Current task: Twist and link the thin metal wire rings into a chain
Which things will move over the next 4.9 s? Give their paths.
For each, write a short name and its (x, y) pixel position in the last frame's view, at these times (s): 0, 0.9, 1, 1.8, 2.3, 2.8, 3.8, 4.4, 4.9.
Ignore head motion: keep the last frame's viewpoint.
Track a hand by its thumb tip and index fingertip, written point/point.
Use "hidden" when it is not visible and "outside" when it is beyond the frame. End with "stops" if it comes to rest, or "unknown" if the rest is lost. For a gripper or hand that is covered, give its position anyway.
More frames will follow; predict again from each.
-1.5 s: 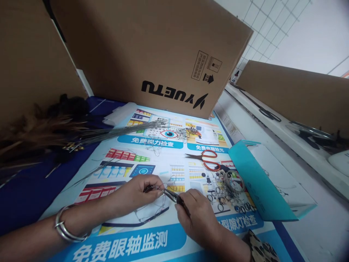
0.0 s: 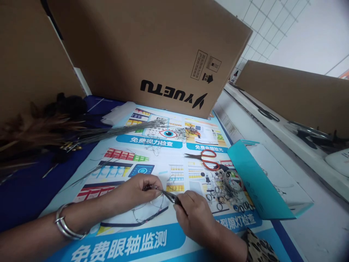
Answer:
right hand: (178, 206)/(177, 205) (179, 203)/(186, 211) (178, 203)/(188, 212) (179, 204)/(176, 213) (178, 206)/(177, 215) (176, 206)/(183, 217) (176, 205)/(181, 211) (174, 203)/(178, 209) (173, 203)/(181, 213)

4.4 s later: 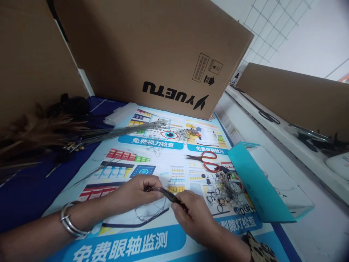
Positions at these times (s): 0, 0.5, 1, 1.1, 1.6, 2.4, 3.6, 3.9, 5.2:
small dark needle-nose pliers: (173, 199) (174, 200) (175, 200) (176, 200) (180, 201) stops
left hand: (162, 193)/(158, 197) (164, 193)/(160, 196) (164, 194)/(160, 197) (164, 194)/(160, 196) (163, 194)/(162, 195) (163, 193)/(163, 194) (163, 189)/(161, 188) (162, 193)/(169, 174) (162, 192)/(169, 189)
right hand: (176, 205)/(179, 210) (174, 205)/(182, 215) (175, 203)/(173, 214) (177, 204)/(174, 214) (181, 205)/(177, 214) (179, 207)/(176, 216) (182, 208)/(192, 216) stops

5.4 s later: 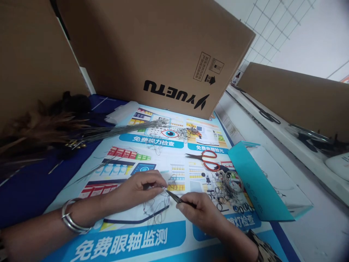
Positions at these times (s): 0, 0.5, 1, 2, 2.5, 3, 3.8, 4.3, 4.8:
small dark needle-nose pliers: (179, 200) (179, 201) (179, 201) (191, 190) (186, 188) (191, 189) (186, 189) (191, 192) (189, 192)
left hand: (163, 188)/(167, 189) (158, 189)/(160, 192) (158, 189)/(161, 192) (160, 191)/(160, 195) (158, 192)/(159, 196) (158, 192)/(160, 196) (160, 194)/(161, 198) (161, 195)/(163, 198) (164, 195)/(165, 199)
right hand: (181, 205)/(190, 214) (181, 206)/(192, 214) (181, 206)/(191, 214) (196, 194)/(198, 194) (189, 191)/(190, 192) (194, 192)/(196, 193) (189, 192)/(191, 192) (194, 196)/(197, 196) (192, 196)/(195, 197)

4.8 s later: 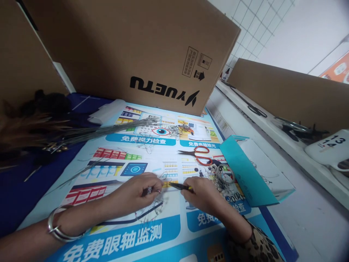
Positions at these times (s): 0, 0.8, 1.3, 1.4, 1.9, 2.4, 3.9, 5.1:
small dark needle-nose pliers: (182, 187) (182, 185) (184, 179) (184, 179) (181, 180) (180, 184) (176, 185) (176, 184)
left hand: (156, 192)/(157, 195) (159, 194)/(160, 197) (158, 195)/(160, 198) (158, 194)/(160, 198) (158, 192)/(159, 196) (160, 191)/(163, 194) (156, 188)/(157, 191) (157, 187)/(160, 188)
right hand: (186, 191)/(188, 191) (186, 187)/(187, 189) (187, 182)/(189, 182) (186, 182)/(188, 181) (184, 184)/(185, 184) (182, 188)/(184, 188) (179, 190)/(177, 187) (179, 190)/(177, 186)

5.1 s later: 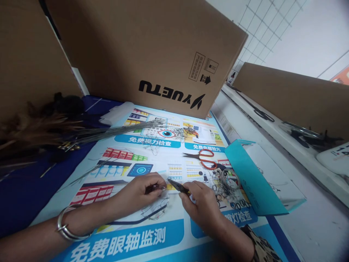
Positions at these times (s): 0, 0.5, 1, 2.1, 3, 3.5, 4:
small dark needle-nose pliers: (181, 188) (181, 188) (181, 188) (177, 194) stops
left hand: (163, 189)/(165, 191) (164, 189)/(166, 192) (164, 189)/(165, 192) (162, 188)/(160, 194) (158, 188)/(156, 193) stops
right hand: (184, 194)/(182, 189) (185, 192)/(184, 197) (183, 194)/(182, 197) (179, 201)/(177, 196) (178, 203)/(176, 200) stops

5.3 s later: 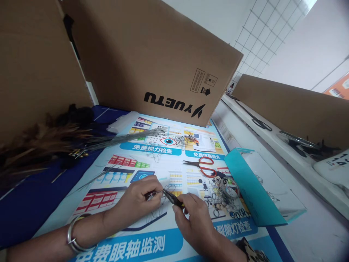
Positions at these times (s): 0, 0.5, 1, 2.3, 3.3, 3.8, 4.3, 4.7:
left hand: (159, 192)/(160, 198) (159, 191)/(159, 198) (157, 192)/(158, 198) (160, 190)/(157, 197) (163, 190)/(162, 195) (163, 196)/(163, 197) (166, 199)/(167, 205) (165, 197)/(163, 204)
right hand: (178, 207)/(176, 205) (177, 208)/(175, 206) (177, 207)/(175, 206) (179, 204)/(179, 208) (178, 204)/(178, 210) (176, 205)/(176, 212) stops

